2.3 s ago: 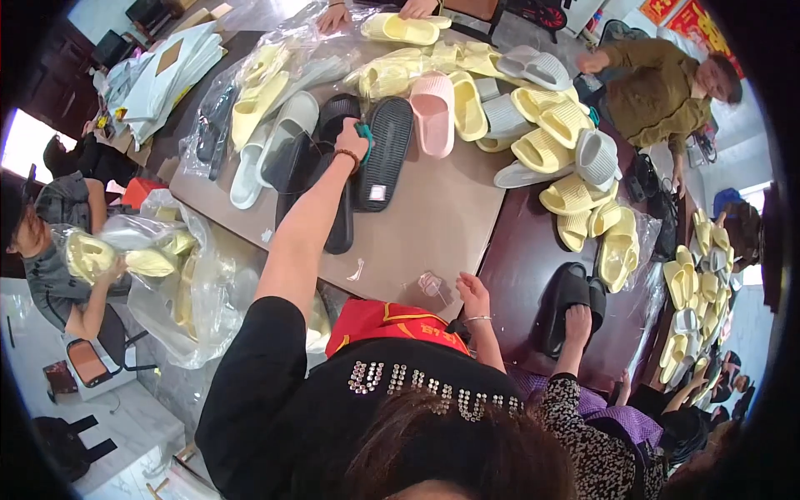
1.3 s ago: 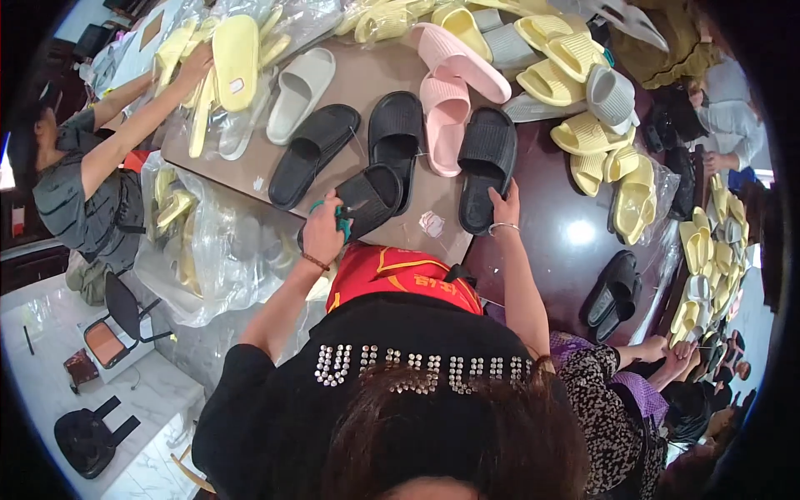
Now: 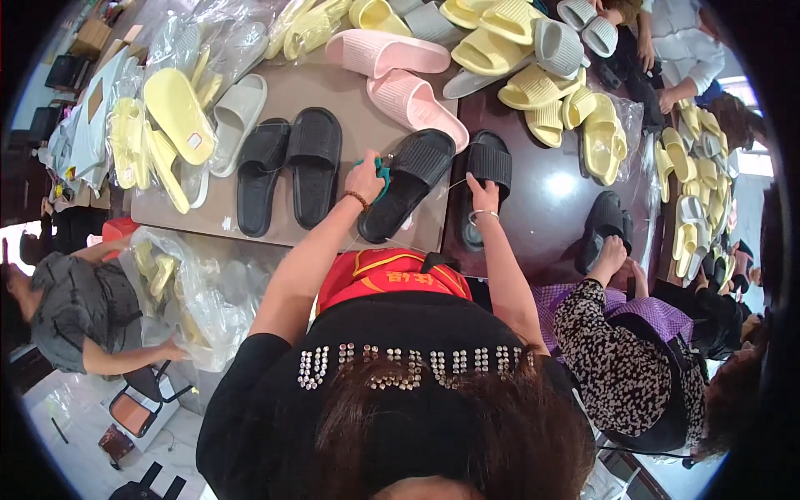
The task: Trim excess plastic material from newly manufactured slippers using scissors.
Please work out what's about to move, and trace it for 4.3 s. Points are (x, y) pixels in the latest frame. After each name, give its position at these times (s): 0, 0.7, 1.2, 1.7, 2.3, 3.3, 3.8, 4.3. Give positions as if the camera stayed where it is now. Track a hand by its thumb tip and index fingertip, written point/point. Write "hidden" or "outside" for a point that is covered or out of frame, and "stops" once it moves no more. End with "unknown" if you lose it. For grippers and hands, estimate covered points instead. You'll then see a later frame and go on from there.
teal-handled scissors: (380, 171) (379, 180) (372, 186) (382, 141) (382, 166) (378, 151) (386, 158) (374, 182)
black ribbed slipper: (408, 182) (404, 181) (400, 175) (396, 183) (421, 165) (424, 209) (420, 224) (429, 191)
black ribbed slipper: (486, 181) (450, 183) (454, 181) (443, 168) (479, 158) (465, 171) (463, 177) (486, 169)
left hand: (388, 177)/(374, 158) (375, 188)/(369, 169) (389, 199)/(378, 170) (389, 157)/(374, 127) (403, 169)/(398, 135) (381, 164)/(393, 126) (380, 167)/(398, 138) (385, 199)/(392, 168)
right hand: (471, 175)/(476, 177) (415, 190)/(437, 185) (415, 189)/(437, 176) (409, 190)/(427, 170) (441, 183)/(451, 172) (453, 201)/(458, 173) (451, 214)/(447, 189) (467, 199)/(467, 171)

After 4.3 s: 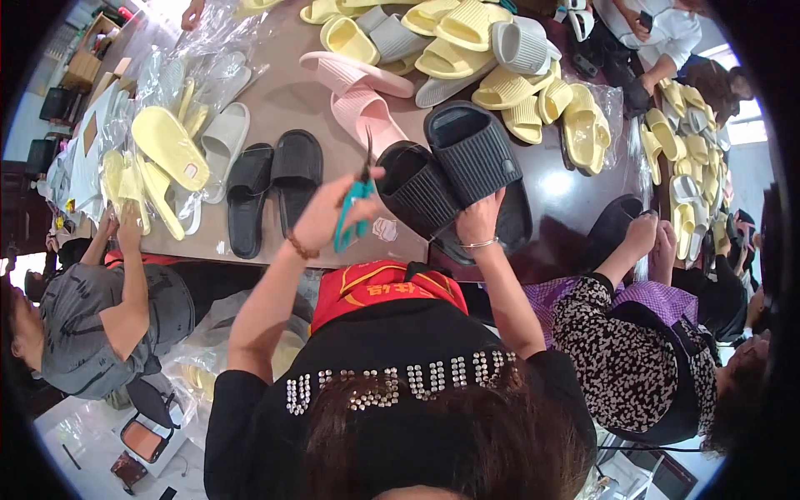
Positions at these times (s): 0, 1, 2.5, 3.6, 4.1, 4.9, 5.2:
teal-handled scissors: (360, 190) (376, 191) (401, 203) (396, 210) (386, 223) (382, 189) (360, 175)
black ribbed slipper: (422, 196) (417, 173) (406, 180) (438, 167) (438, 172) (427, 185) (420, 207)
black ribbed slipper: (480, 169) (474, 166) (463, 174) (479, 184) (482, 180) (486, 171) (463, 169)
left hand: (371, 206)/(378, 175) (400, 197)/(391, 167) (413, 198)/(408, 180) (406, 217)/(404, 202) (386, 227)/(385, 200) (386, 196)/(384, 175) (363, 181)/(366, 152)
right hand: (462, 201)/(459, 172) (449, 172)/(460, 160) (434, 204)/(444, 205) (460, 176)/(460, 188) (466, 179)/(464, 188) (465, 201)/(468, 207) (462, 212)/(465, 212)

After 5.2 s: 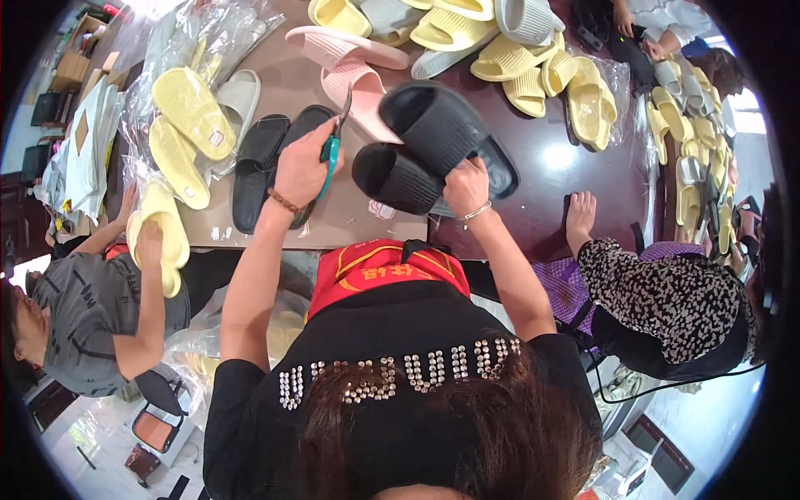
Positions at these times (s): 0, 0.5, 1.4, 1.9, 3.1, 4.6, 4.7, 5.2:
teal-handled scissors: (334, 144) (322, 149) (364, 123) (371, 113) (379, 162) (380, 174) (378, 173) (406, 193)
black ribbed slipper: (402, 180) (385, 205) (385, 196) (390, 191) (403, 165) (361, 197) (361, 198) (423, 154)
black ribbed slipper: (448, 137) (401, 140) (393, 125) (436, 127) (438, 144) (421, 164) (424, 164) (485, 152)
left hand: (338, 150)/(340, 119) (313, 149)/(344, 128) (349, 122)/(382, 95) (359, 115)/(384, 92) (389, 158)/(389, 143) (389, 160)/(403, 154) (385, 158)/(397, 151) (412, 200)/(414, 184)
right hand: (448, 183)/(452, 183) (413, 204)/(412, 199) (396, 199)/(396, 197) (381, 193)/(383, 190) (429, 173)/(437, 175) (427, 204)/(435, 203) (428, 202)/(436, 202) (437, 176)/(448, 179)

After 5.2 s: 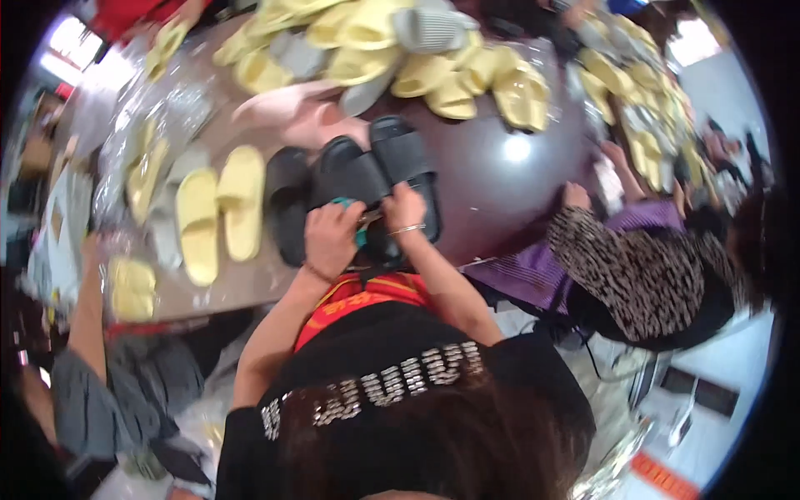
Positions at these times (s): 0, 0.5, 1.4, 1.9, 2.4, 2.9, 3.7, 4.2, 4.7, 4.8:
teal-handled scissors: (356, 221) (363, 221) (245, 296) (260, 250) (268, 233) (276, 213) (281, 246) (318, 225) (318, 199) (315, 199)
black ribbed slipper: (352, 185) (349, 184) (450, 169) (482, 191) (509, 190) stops
black ribbed slipper: (405, 169) (408, 176) (494, 149) (516, 172) (541, 181) stops
black ribbed slipper: (289, 200) (289, 200) (289, 200) (289, 200) (278, 214) (293, 216) (327, 223) (383, 193) (380, 181) (377, 183)
black ribbed slipper: (322, 221) (322, 221) (322, 221) (322, 221) (322, 221) (337, 218) (369, 203) (424, 168) (424, 147) (419, 144)
left hand: (363, 226)/(361, 211) (362, 224)/(369, 213) (241, 295)/(237, 276) (262, 247)/(254, 225) (270, 234)/(256, 218) (274, 215)/(265, 201) (289, 244)/(271, 229) (327, 227)/(316, 202) (327, 204)/(316, 179) (324, 204)/(313, 180)
right hand: (386, 197)/(396, 197) (379, 193)/(389, 195) (477, 169)/(482, 169) (506, 184)/(510, 185) (434, 190)/(434, 185) (330, 234)/(336, 220) (344, 214)/(361, 213) (408, 190)/(410, 190) (414, 182)/(415, 177) (413, 182)/(415, 174)

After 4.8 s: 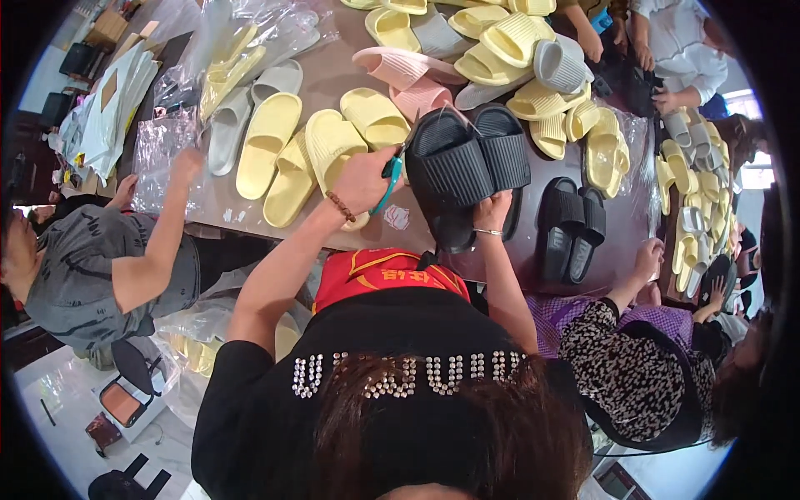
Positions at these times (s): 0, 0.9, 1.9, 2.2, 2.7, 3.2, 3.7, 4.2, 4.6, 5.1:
teal-handled scissors: (394, 169) (389, 162) (338, 167) (332, 170) (371, 169) (420, 162) (335, 160) (396, 149) (386, 173) (380, 175)
black ribbed slipper: (448, 175) (406, 209) (404, 226) (401, 230) (393, 237) (387, 241) (416, 186) (413, 196) stops
black ribbed slipper: (502, 159) (456, 165) (444, 177) (438, 180) (428, 190) (410, 190) (468, 174) (459, 177) stops
left hand: (402, 178)/(399, 150) (381, 164)/(398, 135) (334, 168)/(355, 150) (329, 168)/(352, 152) (359, 168)/(387, 153) (401, 157)/(429, 142) (348, 171)/(347, 142) (397, 159)/(390, 133) (394, 178)/(384, 151) (389, 179)/(379, 155)
right hand: (482, 189)/(485, 182) (441, 209)/(443, 191) (439, 219)/(430, 198) (438, 224)/(424, 205) (423, 227)/(413, 215) (401, 227)/(394, 218) (443, 190)/(455, 181) (425, 193)/(445, 185) stops

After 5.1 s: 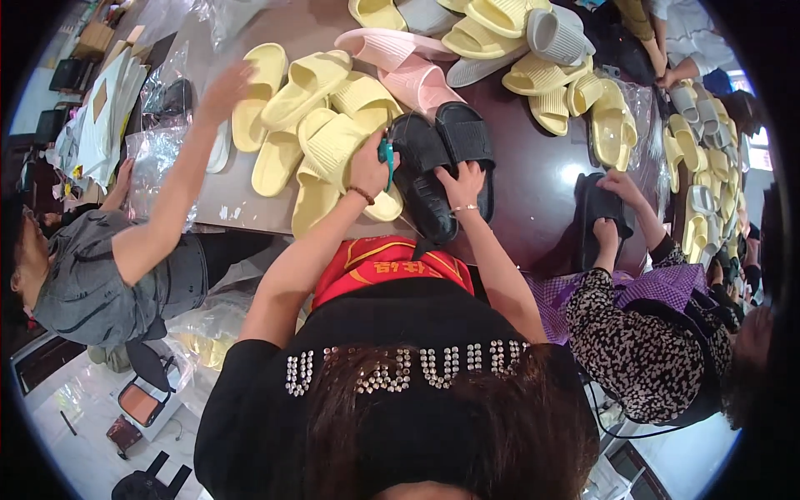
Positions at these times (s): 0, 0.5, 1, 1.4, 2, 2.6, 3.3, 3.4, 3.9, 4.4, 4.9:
teal-handled scissors: (386, 152) (350, 178) (388, 144) (390, 146) (384, 138) (424, 163) (406, 146) (403, 147) (387, 151) (392, 140) (376, 116)
black ribbed slipper: (424, 175) (425, 151) (411, 160) (416, 156) (418, 152) (440, 160) (424, 152) (416, 152) (409, 157) (409, 170) (427, 156)
black ribbed slipper: (466, 150) (477, 162) (460, 156) (465, 155) (467, 154) (488, 161) (474, 148) (467, 144) (461, 144) (458, 146) (483, 144)
left hand: (396, 156)/(385, 132) (351, 176)/(361, 158) (390, 142)/(381, 120) (400, 149)/(390, 122) (398, 139)/(385, 127) (442, 163)/(445, 150) (414, 145)/(424, 137) (412, 146)/(420, 137) (398, 146)/(412, 148) (404, 134)/(412, 136) (393, 119)/(392, 105)
right hand: (439, 169)/(454, 161) (449, 154)/(455, 166) (435, 172)/(453, 167) (435, 162)/(447, 165) (430, 159)/(449, 164) (451, 173)/(471, 158) (439, 168)/(453, 146) (431, 169)/(444, 143) (429, 176)/(436, 146) (426, 182)/(433, 152) (446, 168)/(462, 147)

